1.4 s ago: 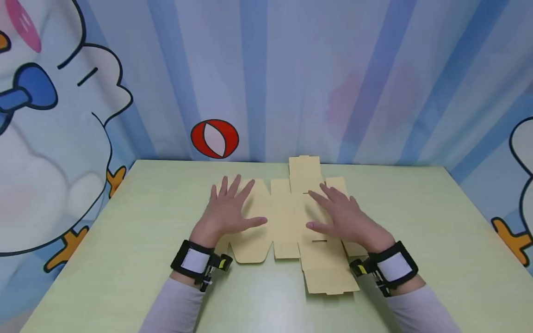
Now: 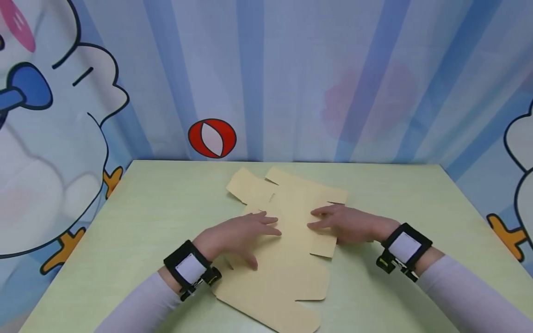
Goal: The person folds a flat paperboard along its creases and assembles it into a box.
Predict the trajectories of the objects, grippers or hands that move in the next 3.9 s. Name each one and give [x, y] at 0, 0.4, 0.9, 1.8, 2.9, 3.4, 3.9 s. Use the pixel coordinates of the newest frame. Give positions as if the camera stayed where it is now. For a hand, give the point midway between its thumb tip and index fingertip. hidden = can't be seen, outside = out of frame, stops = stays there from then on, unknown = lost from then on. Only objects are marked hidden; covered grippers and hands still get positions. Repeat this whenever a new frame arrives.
tan paperboard box blank: [287, 236] [292, 234] [293, 227] [293, 226] [292, 223] [292, 216] [291, 212]
left hand: [269, 245] [281, 250] [287, 234] [283, 240] unknown
right hand: [316, 226] [320, 217] [313, 220] [316, 185] [320, 174] [326, 171] [327, 172]

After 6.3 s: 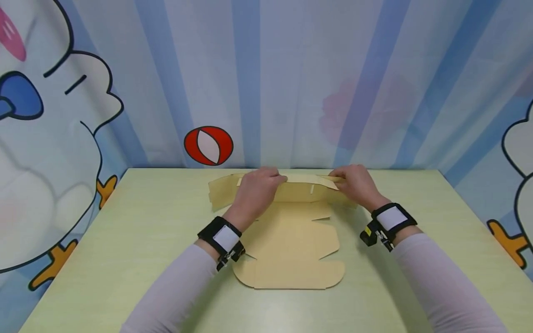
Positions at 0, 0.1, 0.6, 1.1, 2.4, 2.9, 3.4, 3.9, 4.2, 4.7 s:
right hand: [325, 181] [327, 180] [322, 182] [324, 179] [313, 190] [306, 188] stops

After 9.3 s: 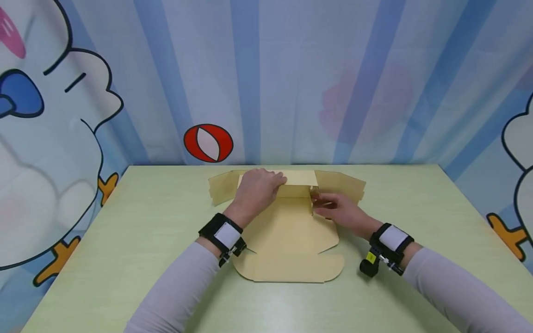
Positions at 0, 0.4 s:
right hand: [309, 202] [319, 192]

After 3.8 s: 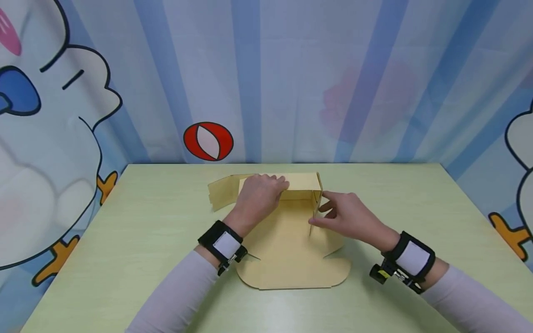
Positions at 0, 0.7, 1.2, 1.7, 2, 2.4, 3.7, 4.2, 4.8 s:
left hand: [283, 186] [283, 186] [282, 186] [282, 187] [282, 187] [281, 187] [284, 186] [274, 187] [263, 193]
right hand: [308, 207] [307, 199] [308, 192] [311, 188] [312, 188] [313, 187] [301, 182] [306, 181] [311, 182]

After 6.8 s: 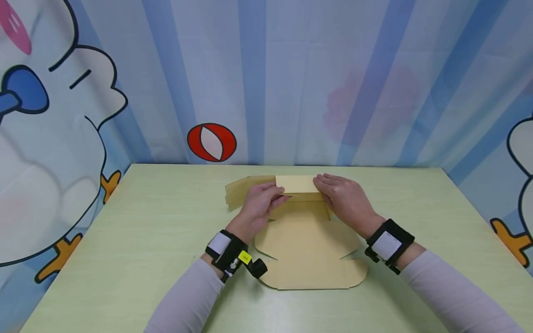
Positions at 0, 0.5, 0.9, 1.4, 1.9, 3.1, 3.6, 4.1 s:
left hand: [283, 185] [282, 185] [278, 185] [256, 174] [251, 180] [273, 198] [281, 206] [284, 210]

